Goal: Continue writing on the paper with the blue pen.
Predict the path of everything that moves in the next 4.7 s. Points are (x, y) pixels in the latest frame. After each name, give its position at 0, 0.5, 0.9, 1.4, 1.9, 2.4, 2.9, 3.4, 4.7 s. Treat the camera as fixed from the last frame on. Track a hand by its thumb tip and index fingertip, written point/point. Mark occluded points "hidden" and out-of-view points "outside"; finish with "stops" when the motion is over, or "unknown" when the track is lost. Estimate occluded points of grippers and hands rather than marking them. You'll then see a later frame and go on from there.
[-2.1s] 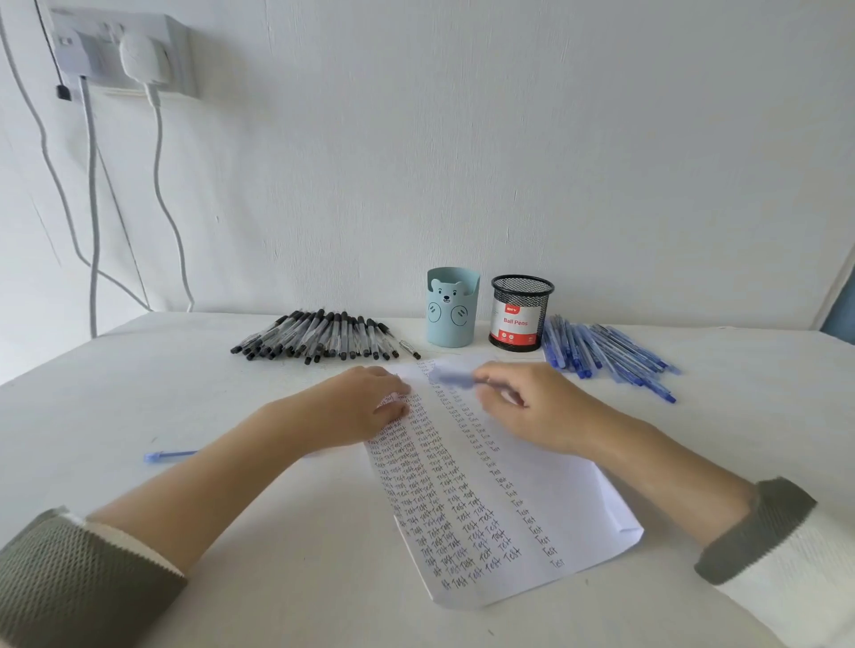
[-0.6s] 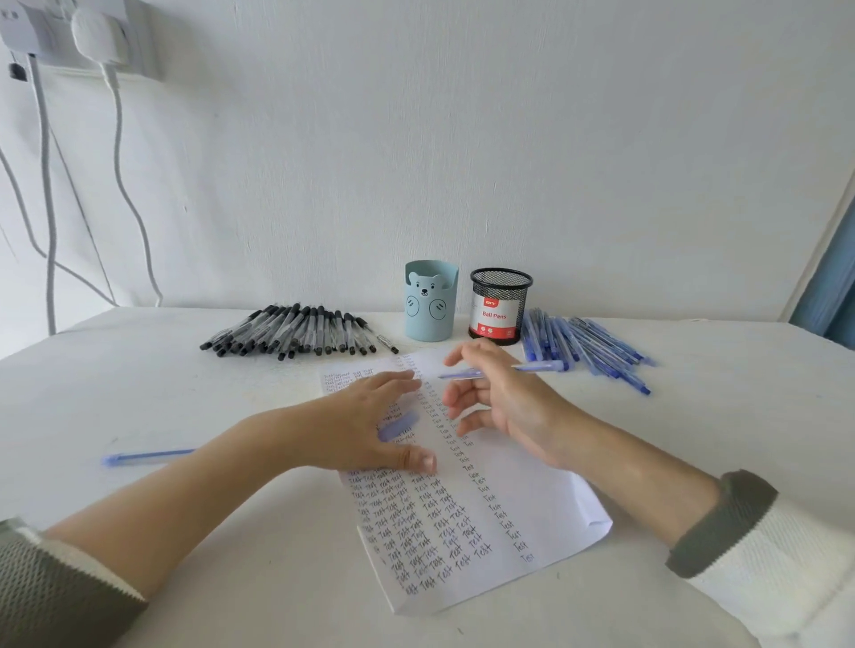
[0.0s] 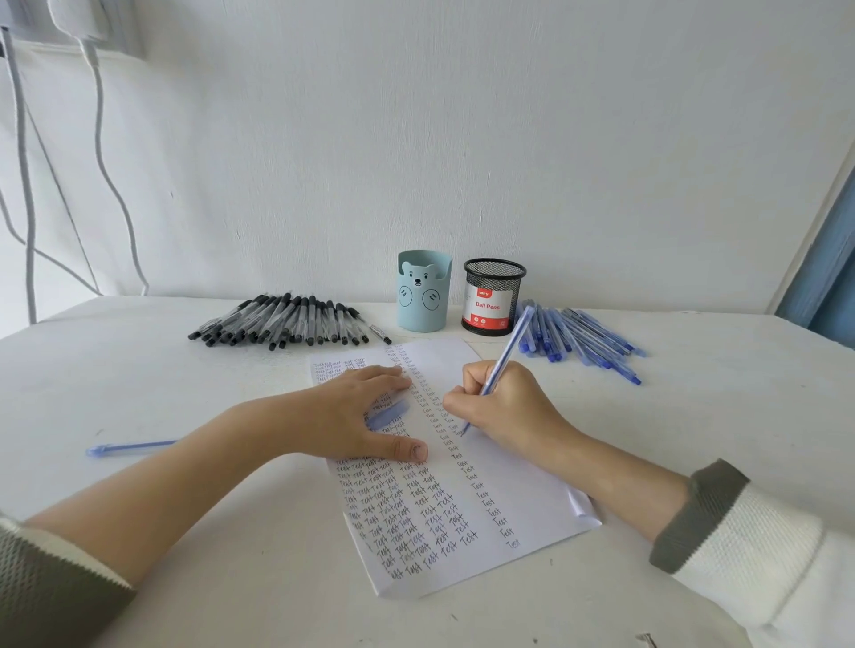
blue ballpoint pen: (498, 367) (496, 372) (495, 370) (497, 368) (509, 359) (499, 366) (443, 388) (420, 407) (516, 320)
blue ballpoint pen: (142, 446) (142, 446) (142, 446) (142, 446) (142, 446) (142, 446) (142, 446) (142, 446) (224, 406)
translucent blue pen cap: (387, 415) (387, 415) (387, 415) (387, 415) (387, 415) (387, 415) (387, 415) (377, 420) (503, 300)
translucent blue pen cap: hidden hidden hidden hidden hidden (272, 444) (272, 444) (272, 444) (290, 398)
left hand: (425, 454)/(415, 376) (424, 442)/(416, 377) (409, 418)/(415, 376) (412, 418)/(417, 375) (413, 420)/(416, 378) (354, 379)/(364, 361) (357, 376)/(365, 357) (357, 376)/(365, 358) (285, 404)/(290, 387)
right hand: (450, 400)/(487, 409) (446, 399)/(480, 410) (451, 401)/(484, 411) (454, 398)/(488, 408) (445, 375)/(478, 395) (491, 332)/(466, 327) (449, 383)/(421, 385) (440, 397)/(386, 380) (528, 336)/(510, 307)

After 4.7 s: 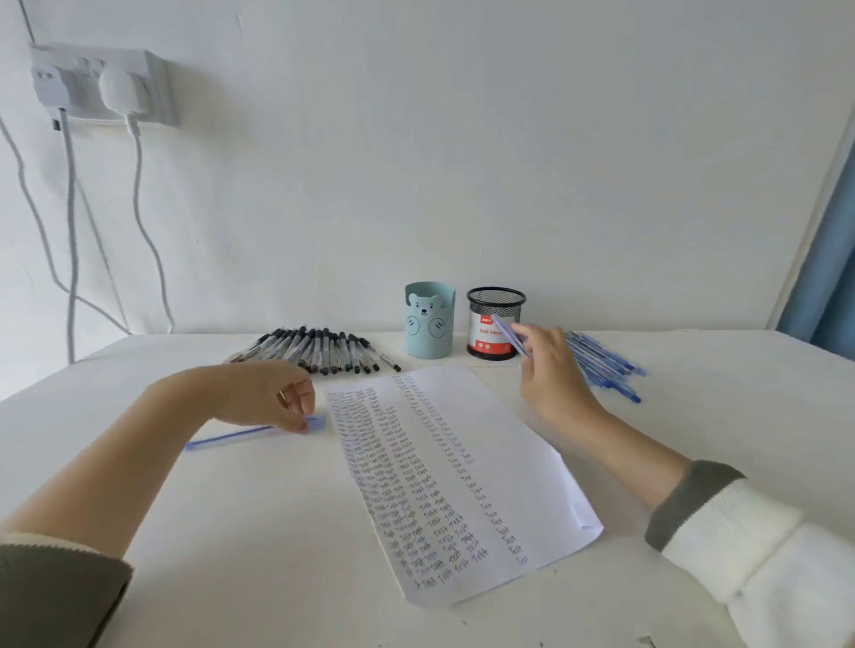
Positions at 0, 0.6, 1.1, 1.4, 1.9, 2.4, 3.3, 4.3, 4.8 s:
blue ballpoint pen: (518, 345) (555, 344) hidden hidden hidden hidden hidden hidden hidden
blue ballpoint pen: (251, 433) (413, 342) (456, 415) (453, 427) (437, 408) (470, 314) (513, 401) (517, 395) (518, 395)
translucent blue pen cap: (309, 425) (403, 353) (432, 423) (426, 437) (421, 412) (421, 427) stops
left hand: (305, 431)/(309, 415) (406, 352)/(404, 344) (438, 436)/(430, 415) (427, 466)/(420, 399) (422, 440)/(421, 400) stops
right hand: (531, 360)/(512, 333) (561, 354)/(544, 348) (457, 412)/(438, 398) (444, 428)/(433, 423) (438, 407)/(419, 392) (477, 356)/(464, 351) (463, 436)/(495, 445) (471, 437)/(506, 443) (474, 434)/(504, 442)

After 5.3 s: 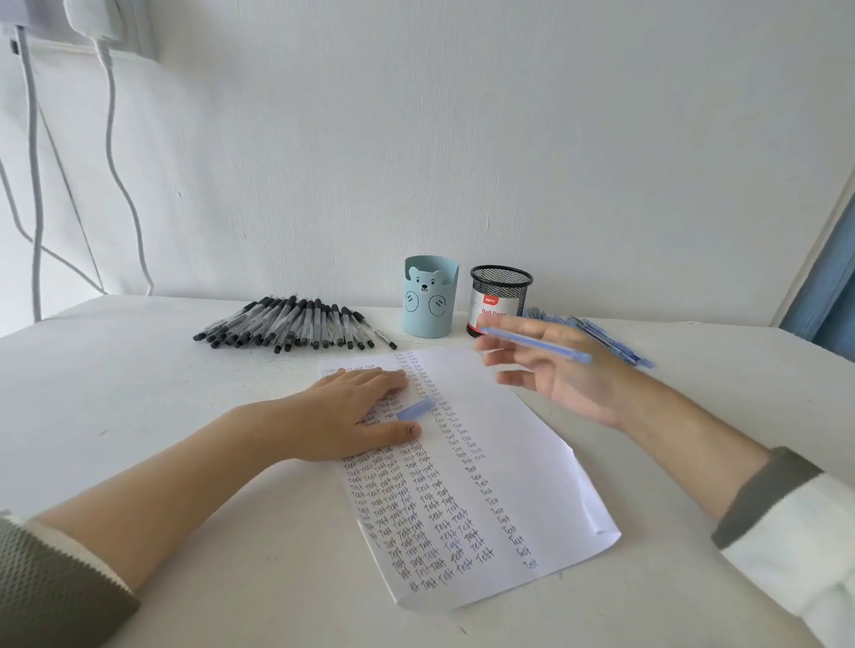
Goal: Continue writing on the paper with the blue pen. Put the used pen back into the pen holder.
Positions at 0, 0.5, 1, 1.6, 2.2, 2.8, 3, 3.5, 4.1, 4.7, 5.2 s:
blue ballpoint pen: (532, 343) (478, 381) (444, 400) (548, 343) (518, 421) (616, 496) (625, 511) (613, 480) (594, 392) (520, 278) (525, 260)
translucent blue pen cap: (415, 410) (415, 410) (416, 411) (536, 313) (472, 381) (538, 471) (544, 486) (549, 472) (529, 369) (509, 269) (514, 252)
white paper sheet with handwriting: (460, 474) (460, 474) (460, 474) (450, 469) (445, 459) (449, 451) (449, 448) (445, 443) (444, 453) stops
light blue bear pen holder: (429, 295) (429, 295) (429, 295) (429, 295) (429, 295) (429, 295) (429, 295) (429, 295) (429, 295) (432, 295) (416, 279)
black mesh pen holder with red label: (498, 299) (498, 299) (498, 299) (498, 299) (498, 299) (498, 299) (498, 299) (498, 299) (498, 299) (492, 301) (490, 284)
left hand: (417, 433)/(411, 377) (417, 442)/(395, 368) (418, 442)/(395, 368) (417, 424)/(429, 397) (425, 432)/(433, 390) (427, 431)/(427, 398) (424, 440)/(418, 411) (326, 576)/(407, 413) (383, 427)/(418, 347) (448, 306)/(414, 275) (435, 286)/(403, 260)
right hand: (507, 347)/(477, 327) (478, 382)/(459, 383) (449, 394)/(416, 389) (519, 280)/(541, 331) (473, 386)/(483, 417) (542, 475)/(574, 503) (546, 489)/(580, 520) (565, 521)/(577, 496) (531, 389)/(551, 400) (482, 291)/(498, 273) (479, 273)/(501, 273)

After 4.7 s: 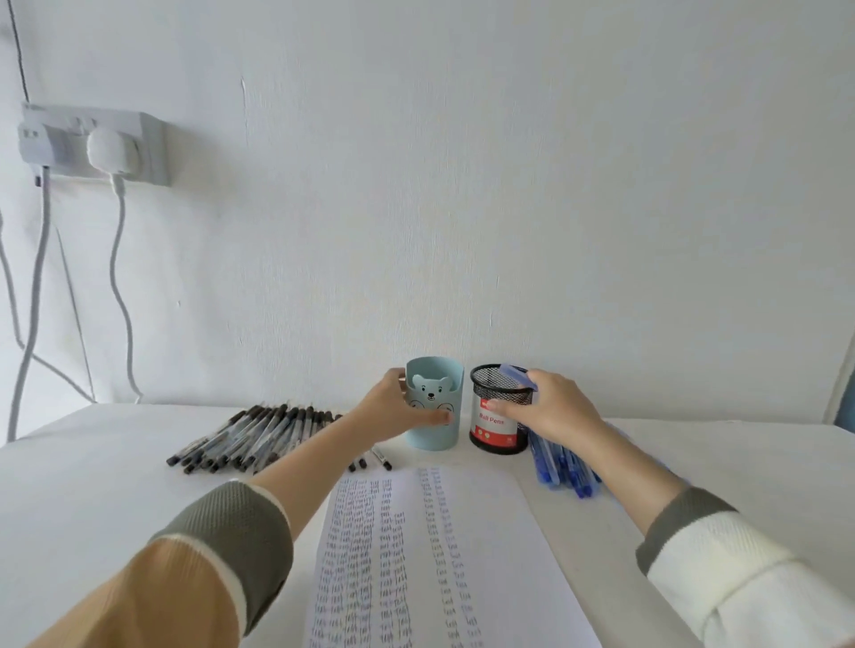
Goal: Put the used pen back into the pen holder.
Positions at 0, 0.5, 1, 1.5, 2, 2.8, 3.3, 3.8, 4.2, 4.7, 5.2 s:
blue ballpoint pen: (529, 382) (537, 376) (550, 486) (591, 442) (542, 511) (579, 532) (605, 547) (575, 366) (518, 466) stops
translucent blue pen cap: (516, 374) (521, 367) (517, 459) (569, 422) (531, 503) (549, 512) (562, 518) (583, 300) (521, 442) stops
light blue bear pen holder: (433, 402) (412, 391) (359, 467) (360, 485) (348, 442) (225, 365) (492, 503) (488, 504) (461, 495) stops
black mesh pen holder with red label: (500, 409) (494, 395) (480, 477) (469, 484) (469, 484) (356, 470) stops
bunch of blue pens: (561, 465) (561, 465) (561, 465) (561, 465) (561, 465) (561, 465) (561, 465) (561, 465) (561, 465) (531, 462) (523, 432)
left hand: (451, 416)/(415, 377) (433, 401)/(399, 368) (380, 491)/(347, 434) (416, 467)/(377, 365) (388, 479)/(337, 429) (272, 379)/(217, 355) (520, 573)/(483, 467) (503, 577)/(480, 478) (494, 549)/(451, 465) (497, 548)/(454, 464) (499, 554)/(458, 465)
right hand: (488, 400)/(505, 376) (481, 386)/(506, 382) (470, 472)/(523, 472) (566, 422)/(569, 442) (534, 460)/(519, 447) (344, 493)/(359, 433) (575, 517)/(613, 520) (529, 382)/(519, 361) (509, 380)/(499, 410) (512, 442)/(540, 425) (531, 470)/(544, 443)

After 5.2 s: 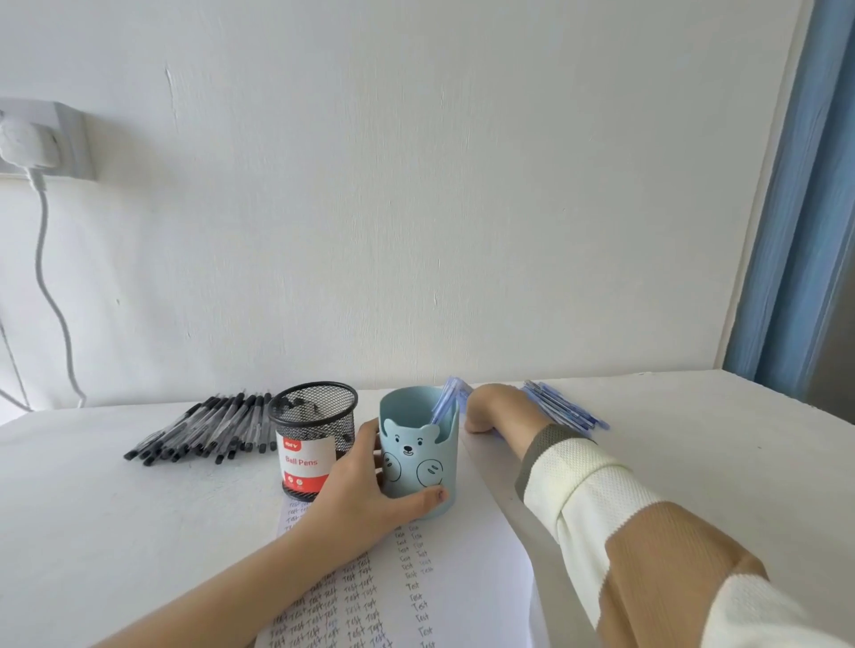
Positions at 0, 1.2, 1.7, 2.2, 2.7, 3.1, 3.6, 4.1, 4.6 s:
bunch of blue pens: (468, 398) (448, 310) (417, 382) (398, 417) stops
bunch of blue pens: (564, 408) (564, 408) (564, 408) (564, 408) (519, 412) (511, 409) (515, 371) (478, 258) (420, 307)
right hand: (476, 430)/(488, 406) (425, 302)/(428, 327) (390, 380)/(418, 395) (492, 408)/(535, 377) (512, 432)/(530, 412) (517, 428)/(529, 417) (492, 345)/(503, 346) (460, 249)/(462, 256) (396, 298)/(416, 302)

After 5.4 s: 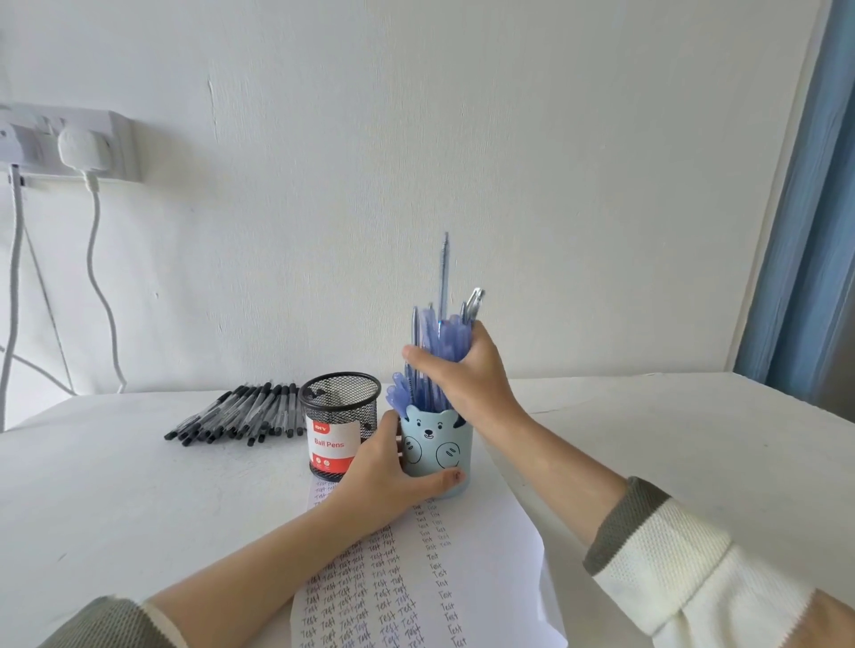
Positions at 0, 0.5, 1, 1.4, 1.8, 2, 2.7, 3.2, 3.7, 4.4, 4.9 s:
light blue bear pen holder: (436, 442) (436, 442) (436, 442) (436, 442) (436, 442) (436, 442) (478, 389) (480, 393) (486, 413) (548, 517) (559, 518)
bunch of blue pens: (421, 394) (421, 394) (421, 394) (421, 394) (421, 394) (421, 394) (474, 343) (466, 348) (475, 365) (554, 484) (580, 487)
bunch of blue pens: (440, 345) (443, 379) (443, 379) (443, 379) (443, 379) (443, 379) (496, 336) (485, 342) (493, 355) (570, 439) (588, 439)
left hand: (463, 476)/(426, 422) (464, 475)/(427, 424) (462, 475)/(424, 420) (448, 458)/(384, 361) (372, 393)/(338, 352) (313, 384)/(301, 367) (388, 500)/(335, 418) (393, 498)/(354, 424) (394, 495)/(341, 411) (409, 477)/(359, 408) (395, 480)/(349, 410)
right hand: (406, 347)/(433, 331) (452, 291)/(435, 296) (425, 316)/(422, 326) (454, 367)/(459, 309) (434, 361)/(416, 338) (420, 373)/(424, 305) (453, 390)/(471, 358) (454, 398)/(477, 368) (458, 418)/(480, 381) (531, 542)/(526, 452) (559, 555)/(534, 450)

